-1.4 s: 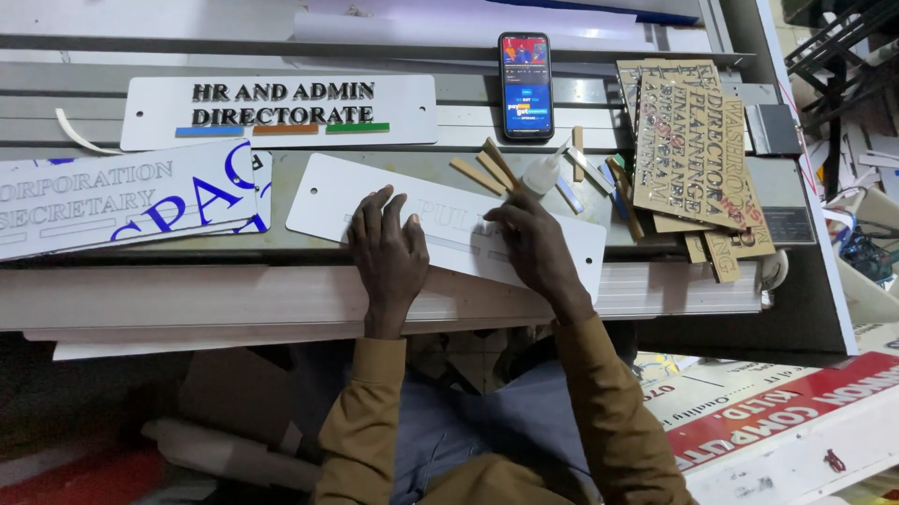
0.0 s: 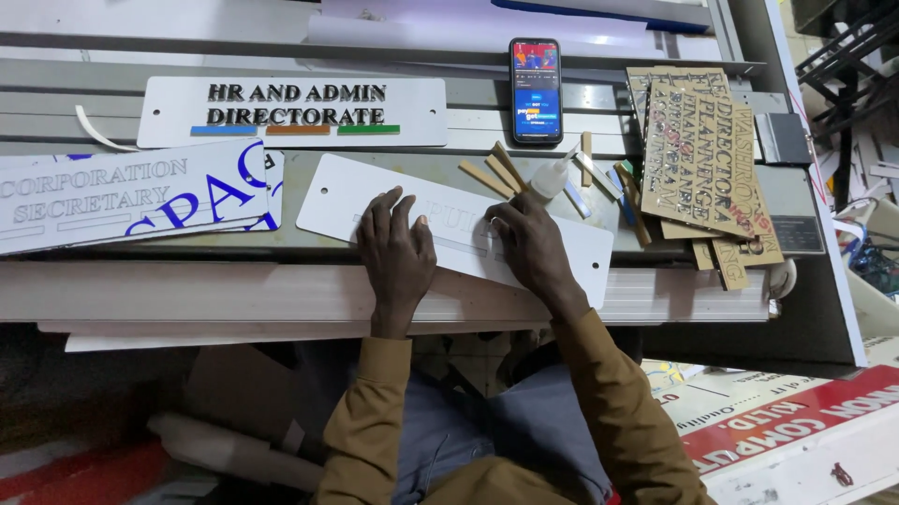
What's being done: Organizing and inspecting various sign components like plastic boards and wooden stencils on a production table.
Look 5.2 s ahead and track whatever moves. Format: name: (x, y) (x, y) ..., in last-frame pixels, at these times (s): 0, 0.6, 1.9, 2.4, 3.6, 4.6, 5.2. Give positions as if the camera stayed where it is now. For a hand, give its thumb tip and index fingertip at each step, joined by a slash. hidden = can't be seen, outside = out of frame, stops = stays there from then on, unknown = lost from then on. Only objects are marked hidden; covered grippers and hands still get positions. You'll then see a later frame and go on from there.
small translucent glue bottle: (548, 180) (548, 180) (548, 180) (548, 180) (548, 180) (579, 224) (545, 220)
left hand: (421, 220)/(414, 200) (421, 221)/(414, 201) (439, 278)/(448, 270) (456, 300)/(470, 286) (462, 271)/(458, 257) (474, 269)/(469, 253) (479, 268)/(470, 251)
right hand: (499, 223)/(488, 219) (489, 227)/(487, 222) (520, 297)/(501, 283) (502, 312)/(489, 278) (537, 241)/(554, 215) (576, 231)/(594, 203) (544, 232)/(564, 194)

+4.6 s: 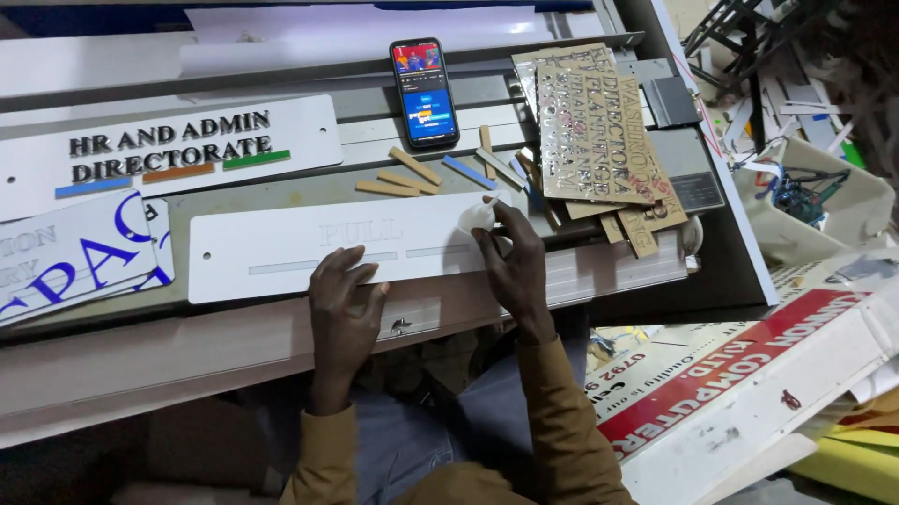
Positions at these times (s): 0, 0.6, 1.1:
small translucent glue bottle: (478, 219) (444, 221) (435, 232)
left hand: (384, 283)/(376, 268) (390, 281)/(377, 266) (410, 273)/(405, 261)
right hand: (475, 227)/(485, 197) (445, 234)/(455, 193) (512, 239)/(515, 216)

